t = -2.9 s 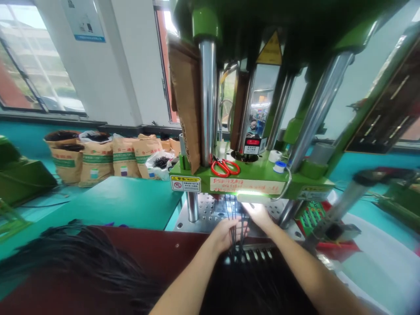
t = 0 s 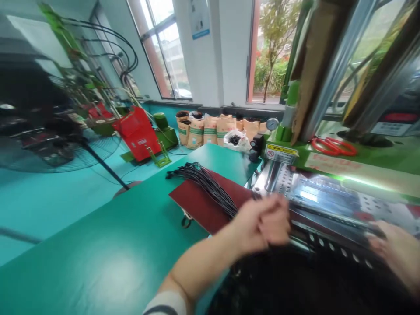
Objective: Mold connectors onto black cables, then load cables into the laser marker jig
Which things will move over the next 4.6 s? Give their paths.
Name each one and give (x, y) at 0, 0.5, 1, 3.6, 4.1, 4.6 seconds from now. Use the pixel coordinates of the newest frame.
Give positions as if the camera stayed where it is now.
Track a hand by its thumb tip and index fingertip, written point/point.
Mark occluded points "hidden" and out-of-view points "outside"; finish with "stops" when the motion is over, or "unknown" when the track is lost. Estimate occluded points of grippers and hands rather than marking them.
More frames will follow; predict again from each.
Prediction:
metal connector jig bar: (326, 239) (326, 239) (326, 239) (322, 198) (323, 197) hidden
bunch of black cables: (272, 219) (256, 192) (249, 181) stops
bunch of black cables: (331, 276) (331, 276) (331, 276) (327, 230) stops

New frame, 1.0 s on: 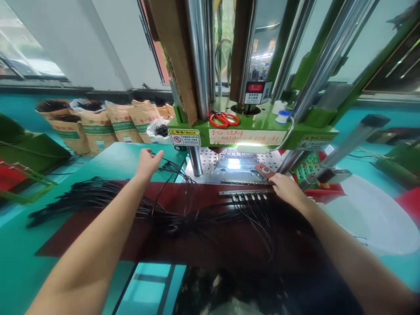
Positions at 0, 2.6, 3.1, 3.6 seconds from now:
metal connector jig bar: (245, 192) (240, 162) (241, 161) hidden
bunch of black cables: (255, 219) (248, 184) stops
right hand: (274, 186)/(268, 184) (254, 160)/(252, 161) (248, 159)/(246, 159) (246, 158)/(242, 157)

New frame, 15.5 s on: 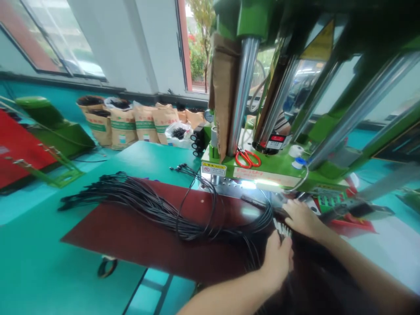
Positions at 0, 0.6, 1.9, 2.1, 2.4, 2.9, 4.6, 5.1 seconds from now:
metal connector jig bar: (262, 206) (313, 236) (310, 239) (310, 238) (303, 234) (304, 237) (303, 244) (303, 247)
bunch of black cables: (284, 254) (297, 286) (295, 293) (295, 292) (296, 295) (291, 289) (289, 288) (288, 285)
left hand: (293, 232)/(289, 239) (323, 265)/(307, 263) (317, 254)/(308, 261) (317, 255)/(308, 262) (311, 248)/(300, 253) (306, 245)/(299, 252) (291, 232)/(285, 241) (292, 234)/(284, 242)
right hand: (289, 215)/(286, 215) (331, 256)/(314, 241) (325, 259)/(314, 243) (324, 260)/(312, 243) (319, 260)/(309, 243) (321, 260)/(310, 243) (320, 261)/(305, 245) (319, 262)/(305, 246)

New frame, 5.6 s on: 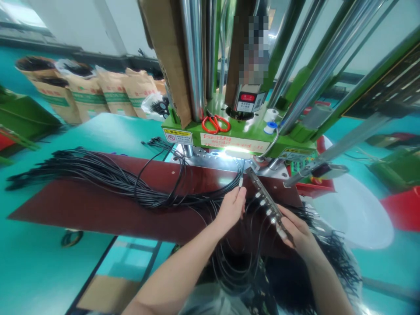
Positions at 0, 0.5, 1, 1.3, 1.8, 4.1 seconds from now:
metal connector jig bar: (268, 204) (266, 206) (267, 209) (265, 209) (272, 200) (243, 188)
bunch of black cables: (232, 184) (232, 184) (232, 184) (232, 184) (232, 184) (239, 168)
bunch of black cables: (247, 237) (248, 237) (248, 237) (247, 239) (242, 245) (240, 212)
left hand: (246, 188)/(245, 203) (249, 196)/(242, 211) (248, 196)/(241, 213) (247, 195)/(240, 210) (254, 208)/(253, 202) (242, 155)/(244, 155)

